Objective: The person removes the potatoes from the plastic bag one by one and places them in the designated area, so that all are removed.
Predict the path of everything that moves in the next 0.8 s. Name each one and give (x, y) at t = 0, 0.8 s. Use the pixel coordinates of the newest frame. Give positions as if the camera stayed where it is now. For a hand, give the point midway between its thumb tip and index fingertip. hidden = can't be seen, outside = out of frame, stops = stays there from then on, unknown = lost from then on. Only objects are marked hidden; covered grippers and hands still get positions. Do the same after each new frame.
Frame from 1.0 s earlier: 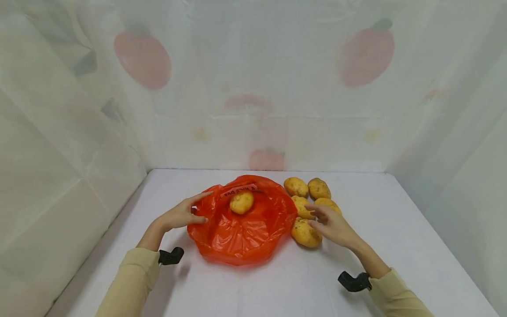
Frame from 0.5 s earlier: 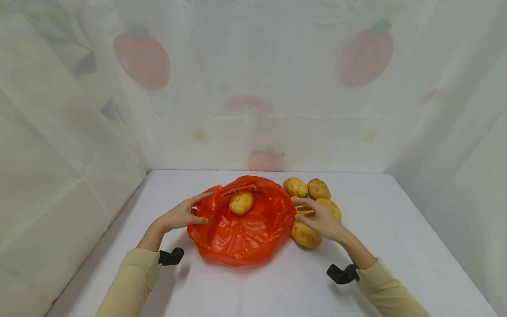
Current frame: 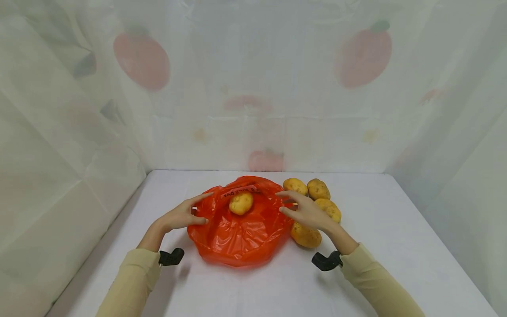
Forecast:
right hand: (272, 204) (250, 197)

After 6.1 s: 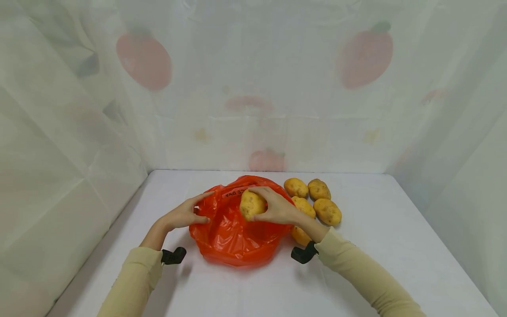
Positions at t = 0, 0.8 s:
yellow potato: (253, 205) (277, 205)
right hand: (243, 204) (270, 205)

